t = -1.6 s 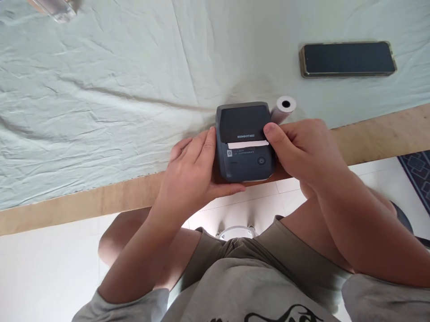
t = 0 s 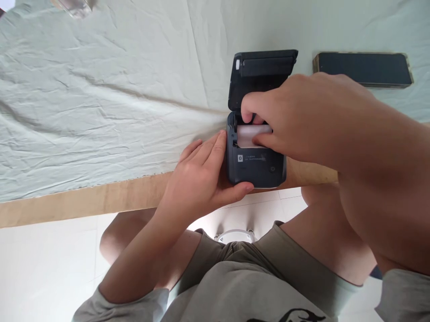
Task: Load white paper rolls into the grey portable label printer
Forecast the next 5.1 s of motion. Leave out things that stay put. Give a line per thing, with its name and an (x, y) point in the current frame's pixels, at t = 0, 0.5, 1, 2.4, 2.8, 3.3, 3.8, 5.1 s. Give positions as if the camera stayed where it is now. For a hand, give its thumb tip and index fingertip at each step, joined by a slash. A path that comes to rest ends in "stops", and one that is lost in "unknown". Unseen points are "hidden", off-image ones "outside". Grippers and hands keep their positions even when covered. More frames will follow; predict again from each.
white paper roll with wide black core: (254, 135) (387, 76) (333, 104) (352, 93) stops
white paper roll with narrow core: (296, 117) (296, 117) (296, 117) (304, 117) (300, 113) (262, 117) (257, 133) (254, 128)
left hand: (255, 186)/(230, 132) (256, 186)/(228, 133) (255, 182)/(224, 132) (250, 179)/(225, 132) (251, 181)/(228, 131) (252, 183)/(228, 132) (253, 183)/(232, 124) (252, 184)/(252, 147)
right hand: (257, 134)/(258, 126) (344, 84)/(347, 75) (306, 122)/(322, 101) (291, 133)/(298, 107) (309, 119)/(303, 89) (267, 120)/(265, 116) (266, 130)/(260, 133) (240, 125)/(257, 123)

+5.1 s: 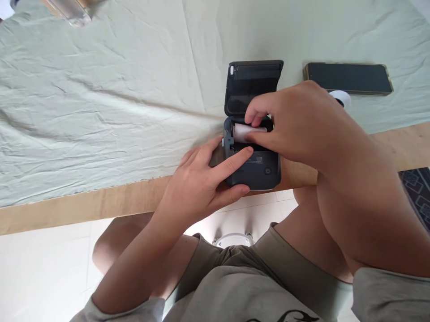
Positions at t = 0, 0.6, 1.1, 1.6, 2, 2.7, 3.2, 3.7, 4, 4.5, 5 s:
white paper roll with narrow core: (250, 133) (249, 141) (252, 140) (252, 139) (253, 143) (253, 147) hidden hidden hidden hidden hidden
left hand: (249, 186)/(248, 151) (251, 190)/(235, 130) (248, 186)/(239, 143) (248, 184)/(237, 142) (247, 184)/(247, 152) (245, 182)/(243, 162) (250, 186)/(236, 138) (247, 193)/(226, 135) (247, 192)/(226, 139) (254, 187)/(234, 142) (246, 182)/(229, 138)
right hand: (237, 131)/(253, 129) (251, 135)/(247, 128) (275, 142)/(261, 131) (261, 135)/(254, 133) (257, 151)/(259, 156) (292, 113)/(296, 52) (255, 137)/(249, 118) (274, 121)/(267, 114) (272, 118)/(262, 117) (272, 114)/(257, 114) (263, 138)/(268, 116)

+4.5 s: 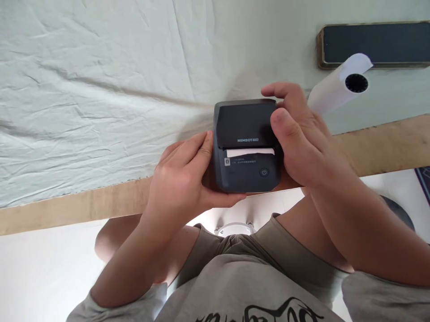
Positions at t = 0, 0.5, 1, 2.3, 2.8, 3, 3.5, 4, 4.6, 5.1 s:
white paper roll with wide black core: (339, 88) (339, 88) (339, 88) (339, 88) (339, 88) (339, 88) (297, 114) (292, 114) (295, 112) (314, 110)
white paper roll with narrow core: hidden hidden (250, 135) hidden (388, 91) stops
left hand: (250, 187)/(226, 136) (239, 183)/(221, 131) (240, 186)/(216, 131) (240, 182)/(217, 130) (237, 181)/(217, 131) (237, 183)/(213, 129) (238, 182)/(214, 129) (238, 180)/(215, 128) (240, 180)/(219, 129) (235, 180)/(217, 130)
right hand: (270, 100)/(254, 100) (259, 133)/(266, 103) (268, 87)/(272, 85) unknown

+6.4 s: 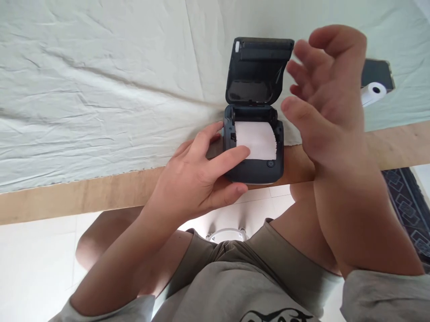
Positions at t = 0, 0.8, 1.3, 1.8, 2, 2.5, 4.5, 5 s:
white paper roll with wide black core: (255, 137) hidden hidden hidden hidden (301, 104) stops
white paper roll with narrow core: (370, 93) (370, 93) (370, 93) (370, 93) (370, 93) hidden (355, 98) (296, 104)
left hand: (250, 181)/(246, 153) (248, 176)/(240, 132) (240, 184)/(229, 125) (242, 184)/(231, 125) (244, 184)/(229, 124) (252, 185)/(226, 127) (242, 173)/(220, 126) (247, 176)/(221, 126)
right hand: (288, 108)/(297, 60) (263, 130)/(244, 101) (284, 124)/(268, 107) (285, 120)/(254, 115) (273, 132)/(263, 109) (270, 103)/(274, 101) (331, 117)/(358, 81) (280, 119)/(301, 105)

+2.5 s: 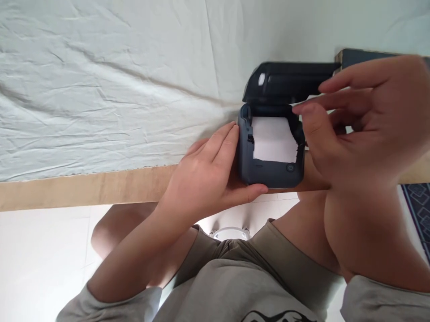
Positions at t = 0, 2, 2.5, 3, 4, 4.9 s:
white paper roll with narrow core: hidden (385, 101) (325, 107) (284, 102) (273, 140) hidden
left hand: (265, 189)/(240, 128) (255, 176)/(234, 125) (261, 180)/(236, 126) (262, 181)/(237, 126) (258, 181)/(261, 152) (253, 181)/(255, 128)
right hand: (295, 105)/(297, 103) (353, 120)/(390, 83) (304, 122)/(331, 108) (272, 114)/(286, 107) (319, 110)/(319, 77) (285, 123)/(314, 156)

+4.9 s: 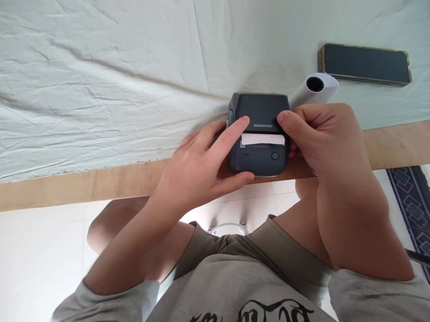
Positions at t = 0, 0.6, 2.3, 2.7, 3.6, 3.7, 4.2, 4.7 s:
white paper roll with wide black core: (310, 92) (310, 92) (310, 92) (310, 92) (310, 92) (310, 92) (272, 97) (262, 100)
white paper roll with narrow core: hidden hidden (259, 127) (407, 57) (373, 85) stops
left hand: (244, 171)/(244, 120) (245, 179)/(231, 118) (253, 171)/(227, 117) (256, 170)/(229, 118) (249, 165)/(229, 120) (249, 165)/(228, 119) (251, 167)/(230, 118) (251, 168)/(229, 119)
right hand: (270, 114)/(299, 145) (279, 108)/(307, 144) (256, 125)/(254, 112) outside/(367, 43) (288, 104)/(291, 76) (292, 106)/(296, 77) (270, 106)/(256, 80) (256, 101)/(270, 103)

